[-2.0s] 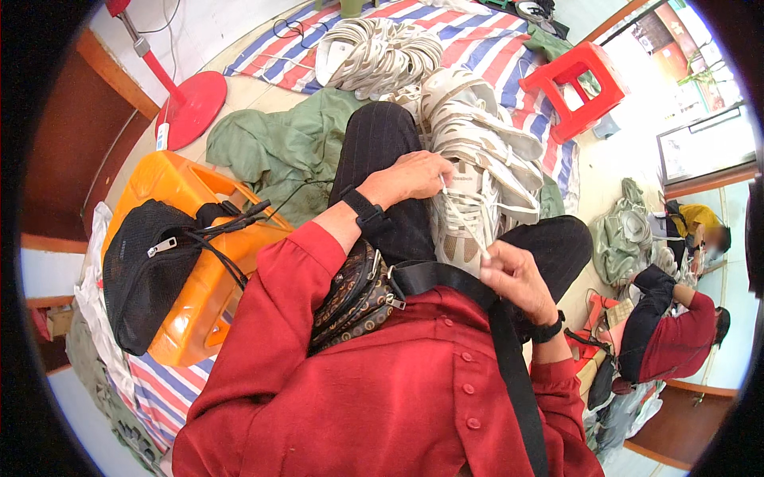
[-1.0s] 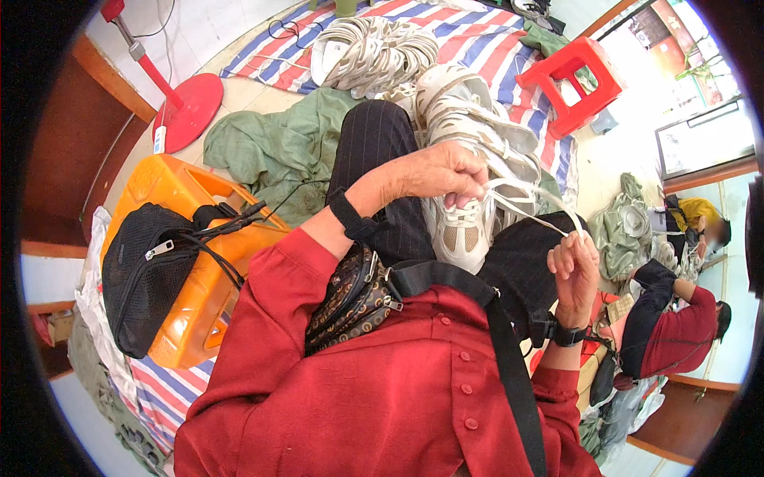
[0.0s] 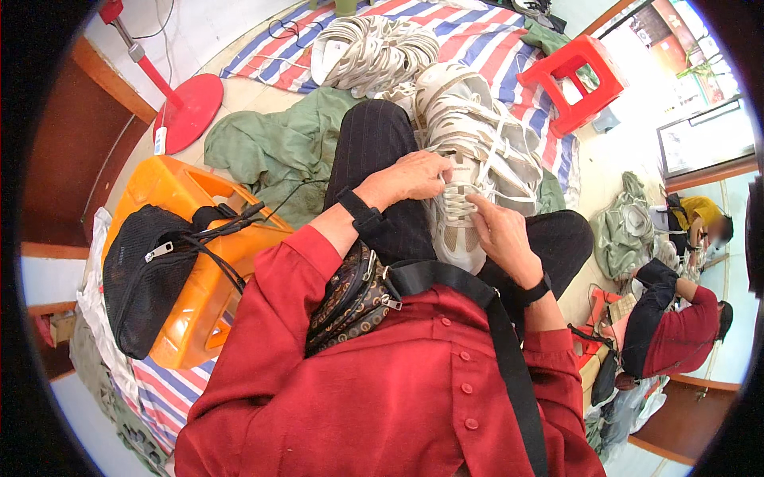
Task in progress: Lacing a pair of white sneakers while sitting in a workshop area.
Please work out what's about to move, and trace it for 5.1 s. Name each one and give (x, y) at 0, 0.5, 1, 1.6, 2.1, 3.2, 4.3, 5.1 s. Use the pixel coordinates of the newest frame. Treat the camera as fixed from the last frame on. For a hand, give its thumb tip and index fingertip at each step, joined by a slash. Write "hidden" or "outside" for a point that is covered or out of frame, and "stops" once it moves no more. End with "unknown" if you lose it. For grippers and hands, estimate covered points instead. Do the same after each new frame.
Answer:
white shoelace: (460, 200) (452, 181) (450, 200) (489, 254) (508, 213) (459, 198) (496, 249) (473, 200)
left hand: (439, 182)/(448, 175) (435, 178)/(443, 174) (436, 177)/(441, 177) (436, 179)/(442, 178) (456, 191)/(455, 192) (434, 174)/(447, 166) (430, 169)/(437, 167) (450, 188)/(448, 181)
right hand: (476, 218)/(472, 202) (448, 199)/(451, 184) (445, 234)/(456, 237) (532, 359)/(529, 356) (580, 246)/(571, 238) (481, 200)/(480, 192) (537, 354)/(541, 350) (614, 193)/(616, 179)

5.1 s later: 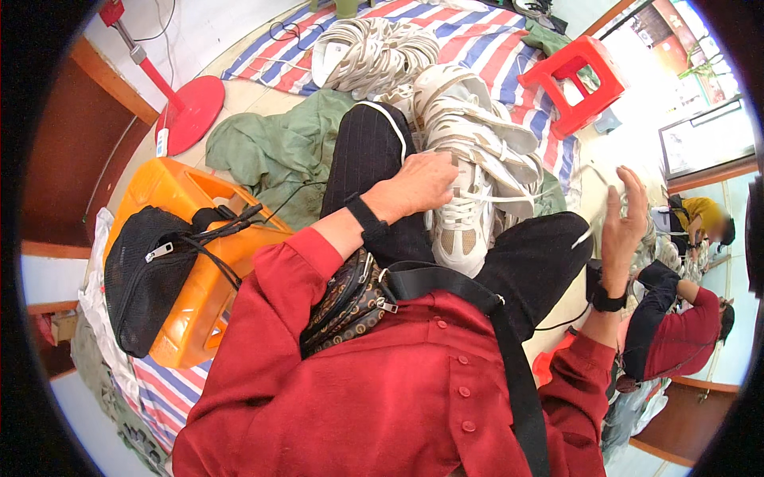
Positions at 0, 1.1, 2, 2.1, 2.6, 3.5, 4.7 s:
white sneaker upper: (462, 219) (457, 228) (447, 226) (446, 225) (449, 232) (452, 235) (467, 228)
white shoelace: (472, 200) (458, 193) (423, 200) (423, 199) (439, 196) (446, 204) (507, 248)
left hand: (448, 188)/(446, 181) (449, 185)/(447, 179) (431, 182)/(438, 178) (431, 183)/(438, 179) (438, 187)/(442, 182) (447, 193)/(454, 191) (440, 202)/(445, 191)
right hand: (614, 192)/(616, 178) (471, 204)/(472, 194) (446, 203)/(445, 188) (447, 204)/(445, 190) (454, 204)/(453, 197) (447, 220)/(448, 209) (505, 290)/(512, 276)

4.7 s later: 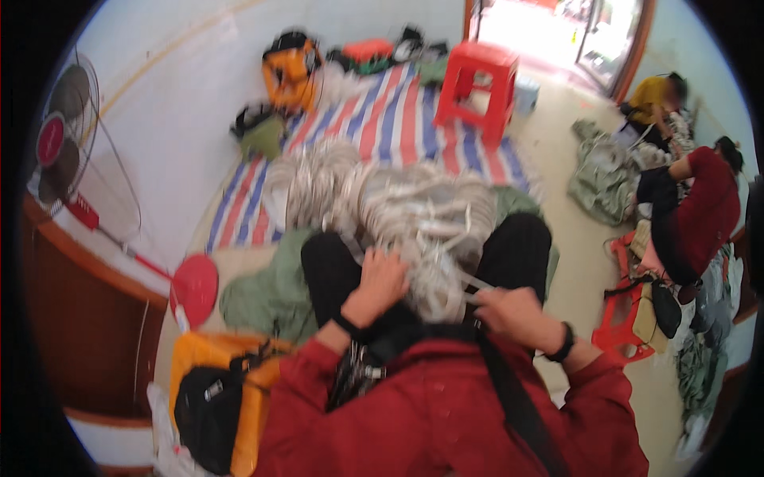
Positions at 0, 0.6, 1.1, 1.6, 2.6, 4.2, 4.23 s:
white shoelace: (466, 284) (461, 296) (462, 300) (458, 291) (432, 267) (410, 276) (411, 275)
left hand: (404, 279)/(402, 270) (403, 281)/(398, 273) (406, 276)/(401, 271) (411, 273)/(411, 273) (412, 277)/(412, 278) (386, 275)/(383, 281) (387, 276)/(384, 282)
right hand: (484, 315)/(484, 301) (537, 343)/(531, 338) (545, 357)/(531, 358) (535, 331)/(528, 332) (449, 270)/(454, 267) (435, 267)/(433, 269) (433, 268)/(431, 270)

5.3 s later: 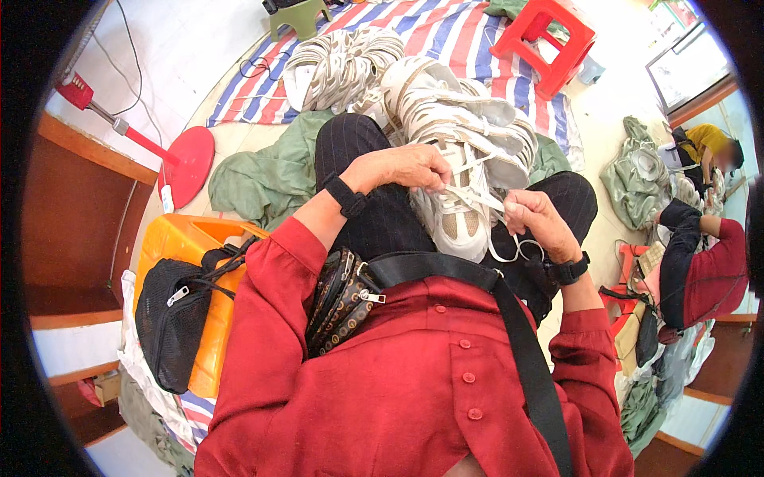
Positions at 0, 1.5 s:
white shoelace: (475, 200) (509, 204)
right hand: (510, 202)/(513, 220) (576, 222)/(561, 234)

